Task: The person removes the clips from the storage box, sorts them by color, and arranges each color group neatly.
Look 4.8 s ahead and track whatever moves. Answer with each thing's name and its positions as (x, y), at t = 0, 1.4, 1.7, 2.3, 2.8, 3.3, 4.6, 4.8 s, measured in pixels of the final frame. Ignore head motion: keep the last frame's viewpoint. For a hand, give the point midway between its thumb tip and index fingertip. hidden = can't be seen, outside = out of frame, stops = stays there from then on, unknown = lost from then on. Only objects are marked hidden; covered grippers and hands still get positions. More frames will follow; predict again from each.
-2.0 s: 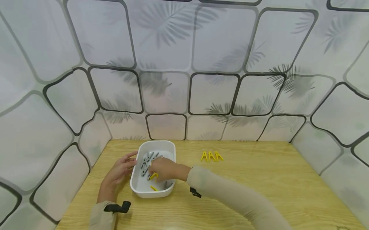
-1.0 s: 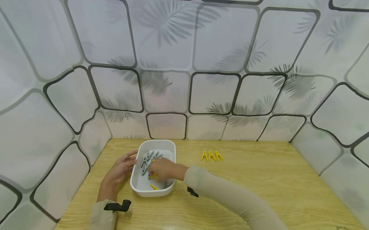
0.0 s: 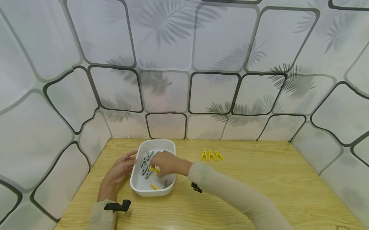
yellow clothespin: (155, 170) (169, 157) (183, 149) (216, 140) (228, 146) (229, 152) (226, 154) (226, 154)
right hand: (157, 172) (172, 156) (186, 148) (217, 142) (228, 147) (231, 153) (230, 159) (229, 160)

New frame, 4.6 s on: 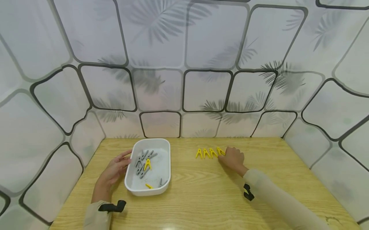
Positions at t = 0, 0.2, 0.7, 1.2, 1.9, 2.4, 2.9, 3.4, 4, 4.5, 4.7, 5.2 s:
right hand: (224, 157) (224, 158) (223, 159) (222, 159) (222, 159) (220, 154) (206, 143) (174, 139) (152, 157) (149, 164) stops

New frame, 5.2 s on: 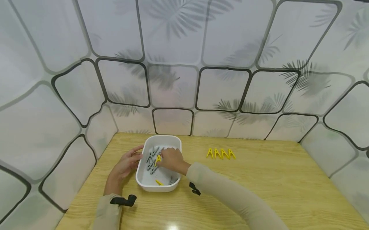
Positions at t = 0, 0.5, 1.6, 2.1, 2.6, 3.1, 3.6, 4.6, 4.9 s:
yellow clothespin: (159, 160) (161, 160) (164, 159) (164, 161) (164, 163) (164, 164) (164, 157) (195, 137) (215, 133)
right hand: (160, 163) (165, 159) (164, 163) (168, 164) (168, 163) (168, 163) (167, 157) (198, 140) (216, 136)

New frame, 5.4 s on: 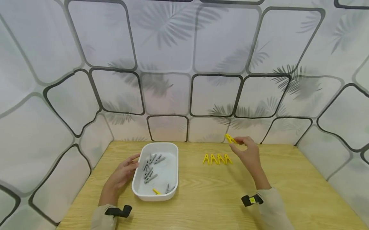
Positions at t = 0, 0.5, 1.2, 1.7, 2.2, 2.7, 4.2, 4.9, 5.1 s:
yellow clothespin: (230, 139) (240, 140) (242, 148) (238, 154) (235, 156) (233, 157) stops
right hand: (231, 142) (240, 143) (241, 150) (239, 156) (236, 158) (235, 160) (236, 158) (217, 143) (196, 144)

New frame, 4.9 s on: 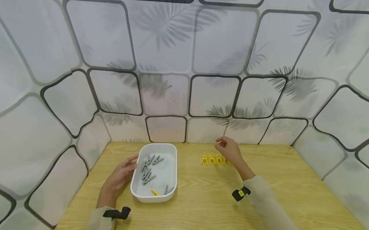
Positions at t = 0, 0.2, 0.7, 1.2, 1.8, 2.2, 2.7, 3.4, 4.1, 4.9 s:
yellow clothespin: (155, 192) (155, 192) (155, 192) (155, 192) (158, 187) (158, 184) (155, 174) (168, 159) (203, 147) (234, 143)
right hand: (215, 143) (195, 144) (156, 179) (156, 195) (160, 185) (160, 183) (159, 173) (172, 159) (206, 149) (234, 145)

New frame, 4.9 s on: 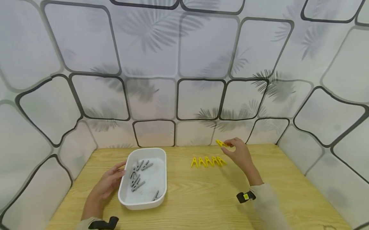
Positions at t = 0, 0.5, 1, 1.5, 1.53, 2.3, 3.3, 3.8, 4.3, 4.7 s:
yellow clothespin: (221, 144) (229, 150) (228, 155) (227, 158) stops
gray clothespin: (156, 195) (156, 195) (156, 195) (156, 195) (156, 195) (156, 195) (156, 195) (155, 194) (151, 190) (150, 189)
right hand: (222, 146) (230, 153) (229, 159) (228, 159) (227, 159) (224, 152) (153, 187) (154, 195) (154, 188) (154, 185)

